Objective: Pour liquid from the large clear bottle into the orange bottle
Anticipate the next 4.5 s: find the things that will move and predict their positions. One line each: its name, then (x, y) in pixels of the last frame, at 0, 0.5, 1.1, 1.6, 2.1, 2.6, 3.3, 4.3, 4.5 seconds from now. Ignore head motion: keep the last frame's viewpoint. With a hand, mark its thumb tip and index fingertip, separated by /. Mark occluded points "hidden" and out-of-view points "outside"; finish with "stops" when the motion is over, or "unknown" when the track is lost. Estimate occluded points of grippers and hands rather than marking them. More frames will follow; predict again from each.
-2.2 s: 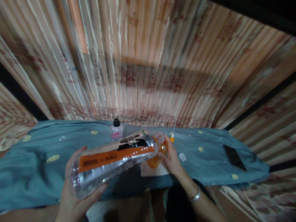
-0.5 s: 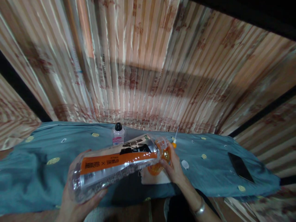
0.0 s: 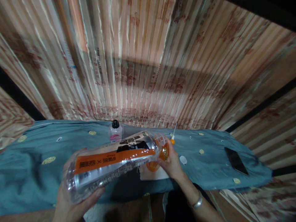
large clear bottle with orange label: (114, 162) (114, 161) (113, 161) (115, 161) (115, 161) (112, 164) (109, 165) stops
left hand: (111, 182)/(85, 152) (100, 178)/(84, 153) (102, 179)/(83, 153) (103, 178)/(85, 153) (103, 179)/(84, 152) (98, 183)/(77, 153) (96, 183)/(76, 153) (94, 184)/(73, 153) (94, 183)/(72, 154)

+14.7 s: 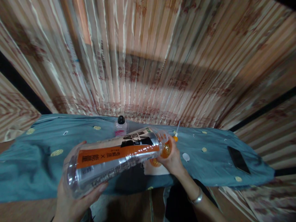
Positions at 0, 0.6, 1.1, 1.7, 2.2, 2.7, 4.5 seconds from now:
left hand: (107, 175)/(84, 145) (104, 177)/(81, 147) (105, 176)/(83, 149) (100, 176)/(77, 148) stops

